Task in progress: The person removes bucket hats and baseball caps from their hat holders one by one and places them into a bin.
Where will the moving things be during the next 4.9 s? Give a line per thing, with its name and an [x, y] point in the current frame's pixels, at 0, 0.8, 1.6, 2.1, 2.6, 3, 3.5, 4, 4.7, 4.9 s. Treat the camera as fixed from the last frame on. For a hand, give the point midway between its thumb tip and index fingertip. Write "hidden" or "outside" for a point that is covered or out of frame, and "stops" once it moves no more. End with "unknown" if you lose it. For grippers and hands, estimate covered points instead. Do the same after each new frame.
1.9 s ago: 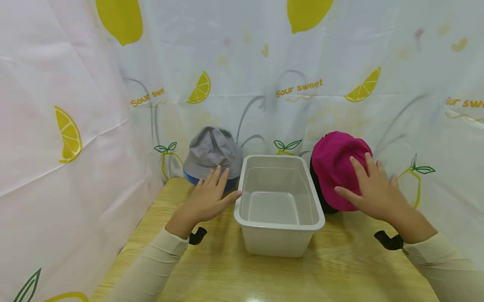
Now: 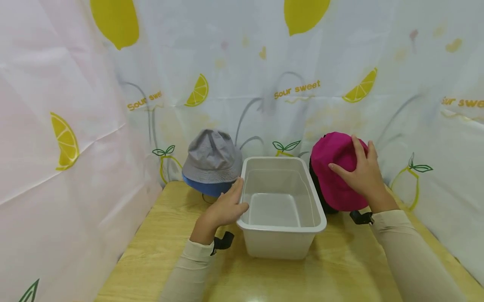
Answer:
magenta baseball cap: [339, 170] [338, 171] [339, 171] [339, 167] [338, 156] [337, 150] [334, 145] [317, 148] [294, 151] [289, 154]
right hand: [341, 151] [341, 149] [346, 146] [350, 136] [353, 125] [352, 116] [348, 109] [329, 110] [301, 115] [293, 119]

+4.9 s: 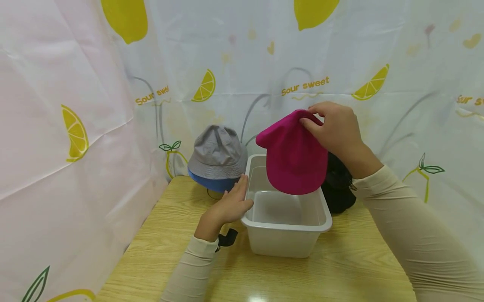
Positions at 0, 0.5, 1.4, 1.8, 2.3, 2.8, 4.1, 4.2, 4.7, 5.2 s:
magenta baseball cap: [295, 151] [281, 156] [279, 180] [273, 184] [277, 188] [276, 192] [276, 201] [276, 201] [275, 204] [276, 206]
right hand: [300, 116] [286, 124] [279, 152] [285, 161] [279, 160] [272, 163] [268, 185] [268, 187] [268, 194] [259, 192]

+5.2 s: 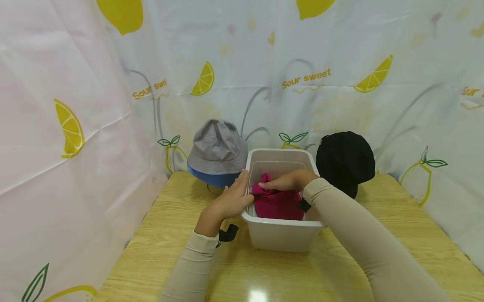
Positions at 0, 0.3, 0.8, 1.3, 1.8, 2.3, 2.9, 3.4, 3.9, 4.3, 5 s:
right hand: [259, 187] [261, 194] [270, 202] [269, 199] [267, 185] [273, 170] [286, 156] [302, 142] [324, 133] [337, 132] [344, 132]

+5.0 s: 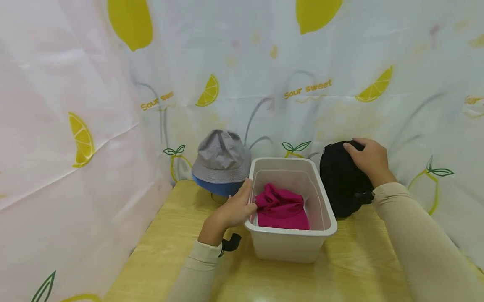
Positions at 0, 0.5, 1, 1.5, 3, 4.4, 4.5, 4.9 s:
right hand: [346, 140] [347, 139] [346, 140] [348, 145] [362, 162] [366, 164] [367, 164] [371, 157]

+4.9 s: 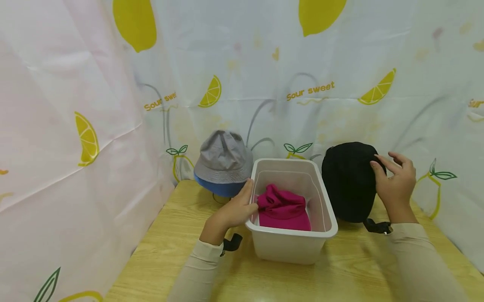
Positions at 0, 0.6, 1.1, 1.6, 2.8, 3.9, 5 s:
black baseball cap: [350, 178] [356, 174] [360, 168] [365, 158] [347, 153] [318, 157] [292, 170]
right hand: [373, 160] [380, 145] [386, 135] [387, 122] [365, 113] [325, 118] [298, 133]

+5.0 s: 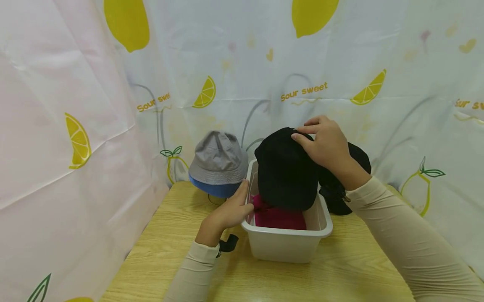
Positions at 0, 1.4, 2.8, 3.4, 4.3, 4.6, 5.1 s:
black baseball cap: [287, 169] [279, 188] [279, 202] [280, 204] [279, 207] stops
right hand: [293, 133] [280, 159] [277, 179] [275, 181] [277, 192] [275, 197] [272, 201]

